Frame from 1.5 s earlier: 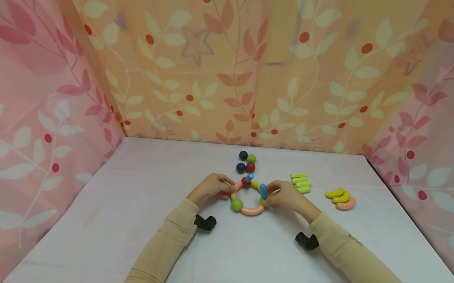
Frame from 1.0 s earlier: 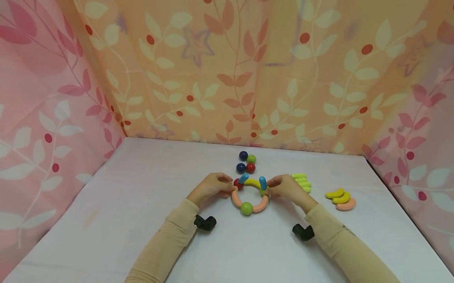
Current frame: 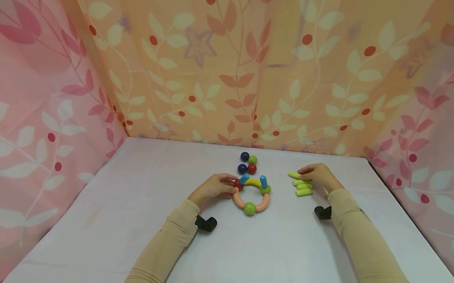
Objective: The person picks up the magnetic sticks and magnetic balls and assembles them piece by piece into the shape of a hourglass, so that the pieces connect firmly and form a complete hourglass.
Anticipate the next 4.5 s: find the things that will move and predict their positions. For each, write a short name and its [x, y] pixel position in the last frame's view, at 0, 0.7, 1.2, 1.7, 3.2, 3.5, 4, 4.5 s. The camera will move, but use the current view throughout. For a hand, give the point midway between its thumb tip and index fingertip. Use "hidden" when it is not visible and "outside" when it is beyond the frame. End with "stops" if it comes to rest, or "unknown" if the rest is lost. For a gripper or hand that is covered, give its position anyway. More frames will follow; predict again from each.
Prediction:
lime green straight magnetic stick: [295, 175] [284, 176] [256, 195] [253, 197] [264, 196] stops
left hand: [238, 186] [238, 186] [238, 186] [238, 186] [249, 187] [253, 187] stops
right hand: [298, 175] [283, 177] [257, 198] [252, 199] [262, 187] stops

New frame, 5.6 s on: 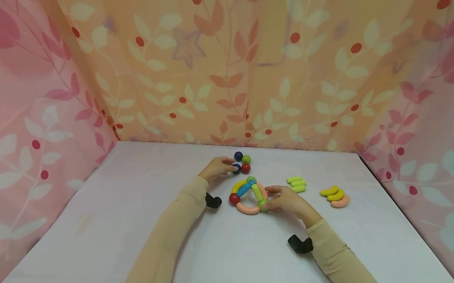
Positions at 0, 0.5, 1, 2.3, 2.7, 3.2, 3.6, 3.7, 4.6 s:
lime green straight magnetic stick: [294, 179] [294, 179] [294, 179] [294, 179] [294, 179] [293, 180] [289, 177] [289, 176] [246, 165]
dark blue magnetic ball: [236, 168] [240, 167] [252, 176] stops
left hand: [236, 166] [240, 167] [253, 179] [237, 191] stops
right hand: [262, 199] [262, 199] [262, 199] [262, 196] [287, 170] [294, 175] [288, 176] [287, 176] [245, 164]

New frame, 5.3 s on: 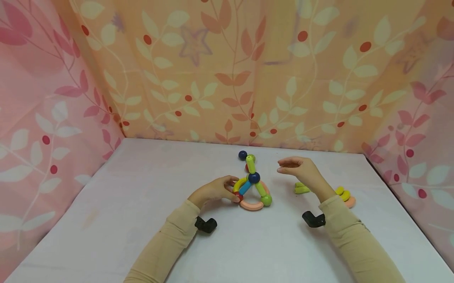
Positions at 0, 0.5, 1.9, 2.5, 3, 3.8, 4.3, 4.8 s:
lime green straight magnetic stick: [300, 185] [300, 185] [299, 184] [272, 169] [264, 165] [261, 165] [261, 166] [256, 163]
right hand: [277, 166] [293, 169] [297, 183] [272, 167] [264, 165] [262, 165] [266, 193] [264, 190]

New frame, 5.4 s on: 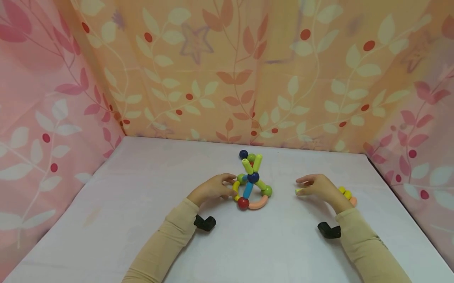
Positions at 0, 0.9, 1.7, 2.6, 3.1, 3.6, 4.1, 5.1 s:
lime green straight magnetic stick: [302, 191] [271, 175] [261, 175] stops
red magnetic ball: [251, 165] [251, 165] [251, 165] [251, 165] [249, 165] [255, 158] [269, 158] [268, 167]
left hand: [237, 187] [239, 187] [238, 188] [238, 189] [237, 188] [237, 188] [237, 188] [231, 175]
right hand: [296, 189] [271, 173] [262, 174] [263, 170] [252, 165] [256, 159] [270, 158] [272, 167]

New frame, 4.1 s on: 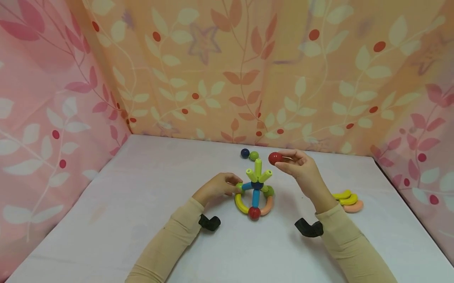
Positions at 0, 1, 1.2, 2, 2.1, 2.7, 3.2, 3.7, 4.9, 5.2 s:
dark blue magnetic ball: [245, 153] [245, 153] [245, 153] [245, 153] [245, 153] [242, 154] [242, 161] [247, 167] stops
red magnetic ball: [275, 159] [274, 168] stops
left hand: [241, 189] [236, 175] [235, 157] [244, 150] [245, 151] [241, 153] [243, 163] [247, 168] stops
right hand: [276, 159] [277, 168] [276, 168] [278, 168] [278, 168] [279, 168] [278, 168] [279, 167] [255, 160] [256, 156]

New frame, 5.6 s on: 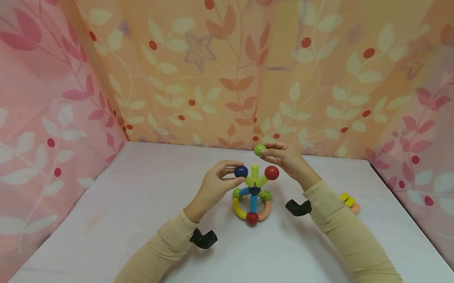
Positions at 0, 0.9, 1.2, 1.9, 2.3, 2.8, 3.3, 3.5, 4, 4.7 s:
pink curved magnetic stick: [355, 208] [355, 208] [355, 208] [355, 208] [355, 208] [349, 209] [345, 193] [323, 175] [284, 158] [276, 159]
yellow curved magnetic stick: [350, 202] [350, 202] [350, 202] [350, 202] [350, 202] [350, 202] [340, 203] [342, 202] hidden hidden
right hand: [260, 148] [257, 155] [292, 151] [350, 187] [364, 204] [356, 206] [344, 187] [320, 169] [282, 150] [274, 152]

